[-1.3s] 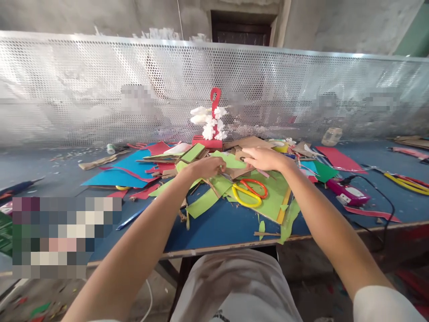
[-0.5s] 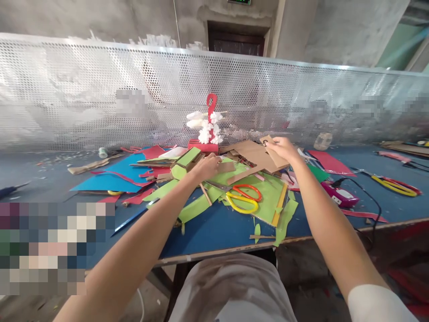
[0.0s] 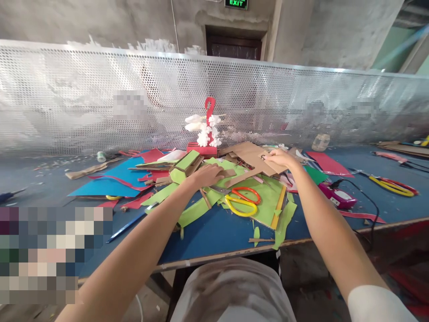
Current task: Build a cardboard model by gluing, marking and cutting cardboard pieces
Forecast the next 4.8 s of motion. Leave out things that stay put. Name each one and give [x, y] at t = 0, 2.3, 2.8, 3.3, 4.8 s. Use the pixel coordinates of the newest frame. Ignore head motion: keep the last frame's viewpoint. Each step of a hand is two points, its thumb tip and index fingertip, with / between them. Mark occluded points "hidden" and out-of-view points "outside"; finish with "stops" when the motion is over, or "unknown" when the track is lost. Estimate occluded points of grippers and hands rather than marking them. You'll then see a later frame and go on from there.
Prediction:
large notched cardboard sheet: [253, 155] [235, 143] [249, 117] [250, 102] [255, 104]
small cardboard strip printed F5: hidden [245, 158] [246, 154] [248, 149] [248, 145]
left hand: [222, 175]/[223, 171] [225, 173]/[227, 169] [236, 163]/[231, 154] [244, 176]/[238, 167] [243, 167]/[233, 160]

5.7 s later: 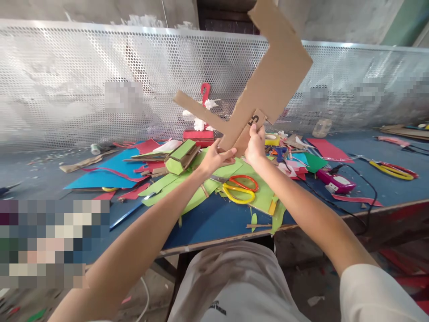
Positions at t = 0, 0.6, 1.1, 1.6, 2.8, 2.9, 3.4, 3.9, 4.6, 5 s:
large notched cardboard sheet: [261, 89] [270, 105] [272, 109] [266, 104] [257, 103] [258, 103] [262, 97] [255, 100] [241, 111] [247, 113]
small cardboard strip printed F5: [244, 133] [241, 132] [242, 133] [237, 132] [230, 134] [229, 133] [230, 130] [225, 128] [218, 131] [220, 134]
left hand: [241, 151]/[232, 144] [234, 144]/[226, 147] [231, 140]/[223, 145] [232, 138]/[227, 143] [227, 137]/[223, 143] [227, 136]/[223, 143] [227, 137]/[226, 140] [221, 132]/[219, 136] [217, 134]/[215, 139] [217, 138]/[218, 143]

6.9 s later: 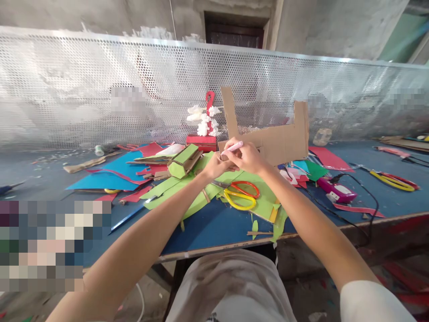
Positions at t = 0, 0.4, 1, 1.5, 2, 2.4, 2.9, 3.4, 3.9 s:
large notched cardboard sheet: [269, 143] [269, 142] [269, 142] [269, 142] [267, 142] [266, 138] [261, 129] [258, 122] [266, 137]
small cardboard strip printed F5: [223, 154] [223, 153] [223, 153] [223, 153] [225, 154] [224, 153] [230, 148] [229, 141] [231, 152]
pink pen: [233, 147] [233, 148] [235, 148] [233, 149] [237, 147] [237, 146] [247, 140] [253, 135] [253, 134]
left hand: [243, 162]/[236, 163] [241, 162]/[235, 163] [241, 160]/[236, 162] [241, 161]/[236, 162] [241, 159]/[237, 163] [240, 157]/[235, 162] [235, 149]/[232, 152] [226, 145]/[225, 151] [230, 153]/[228, 155]
right hand: [224, 153]/[227, 153] [224, 153]/[226, 154] [225, 153]/[226, 155] [224, 154]/[225, 155] [228, 151]/[231, 152] [229, 151]/[232, 153] [237, 142]/[235, 142] [247, 142]/[243, 141] [238, 150]/[238, 139]

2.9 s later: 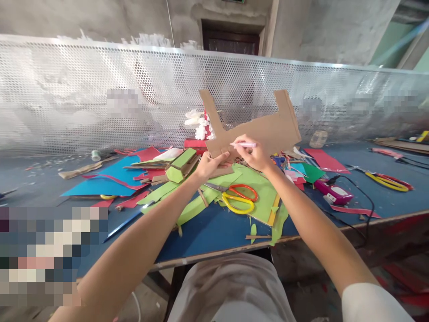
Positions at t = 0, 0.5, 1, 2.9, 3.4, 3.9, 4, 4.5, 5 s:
large notched cardboard sheet: [258, 133] [255, 126] [263, 140] [255, 151] [248, 157] [244, 158] [243, 158] [244, 158] [240, 156]
small cardboard strip printed F5: [228, 152] [227, 145] [228, 156] [220, 150] [213, 155] [211, 154] [210, 154] [210, 152] [206, 150]
pink pen: [245, 144] [251, 139] [250, 138] [233, 129] [226, 135] [222, 131] [219, 135] [216, 139] [219, 137]
left hand: [232, 153]/[230, 156] [223, 148]/[223, 154] [228, 157]/[225, 158] [225, 154]/[223, 163] [227, 155]/[226, 153] [223, 152]/[219, 149] [223, 152]/[219, 148] [225, 150]/[219, 144] [220, 147]/[216, 144]
right hand: [234, 146]/[232, 146] [245, 146]/[240, 145] [236, 153]/[236, 143] [231, 151]/[225, 131] [222, 155]/[219, 137] [209, 133]/[211, 140] [210, 141]/[209, 144] [210, 145]/[207, 147] [214, 143]/[209, 145]

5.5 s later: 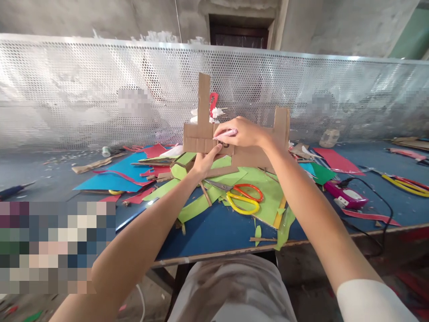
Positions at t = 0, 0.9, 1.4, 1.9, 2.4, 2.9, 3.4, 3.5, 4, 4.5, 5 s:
large notched cardboard sheet: [243, 153] [237, 147] [233, 143] [235, 145] [235, 130] [233, 131] [232, 132] [231, 131] [228, 129] [228, 127] [230, 121]
small cardboard strip printed F5: [208, 146] [205, 143] [200, 141] [202, 143] [203, 140] [203, 143] [201, 144] [201, 142] [199, 141] stops
pink pen: [227, 134] [234, 130] [238, 129] [238, 128] [240, 142] [236, 147] [236, 147] [236, 147] [236, 151] [240, 148] hidden
left hand: [222, 144]/[219, 141] [218, 140]/[215, 140] [214, 138]/[210, 139] [216, 139]/[212, 140] [215, 138]/[212, 138] [216, 139]/[211, 139] [215, 138]/[210, 138] [215, 138]/[210, 138] [211, 136]/[207, 137] stops
right hand: [223, 140]/[217, 142] [229, 137]/[224, 138] [231, 134]/[229, 136] [230, 134]/[230, 136] [235, 144]/[228, 138] [232, 149]/[226, 142] [233, 150]/[225, 143] [233, 150]/[225, 143] [232, 154]/[225, 150] [234, 149]/[229, 144] [250, 131]/[258, 138]

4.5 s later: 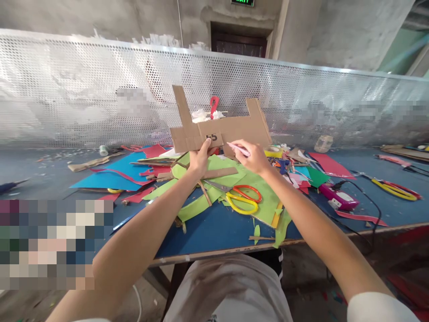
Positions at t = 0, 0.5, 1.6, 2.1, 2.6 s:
large notched cardboard sheet: [228, 130] [230, 124] [258, 135] [253, 130] [218, 111]
small cardboard strip printed F5: [198, 141] [199, 140] [214, 168] [218, 170] [222, 172]
left hand: [211, 137]/[205, 138] [212, 136]/[208, 137] [217, 158]/[218, 157] [231, 156]/[229, 157] [215, 140]/[213, 139]
right hand: [234, 150]/[229, 145] [250, 134]/[257, 141] [282, 129]/[284, 132] [282, 122]/[280, 131] [252, 172]/[251, 169]

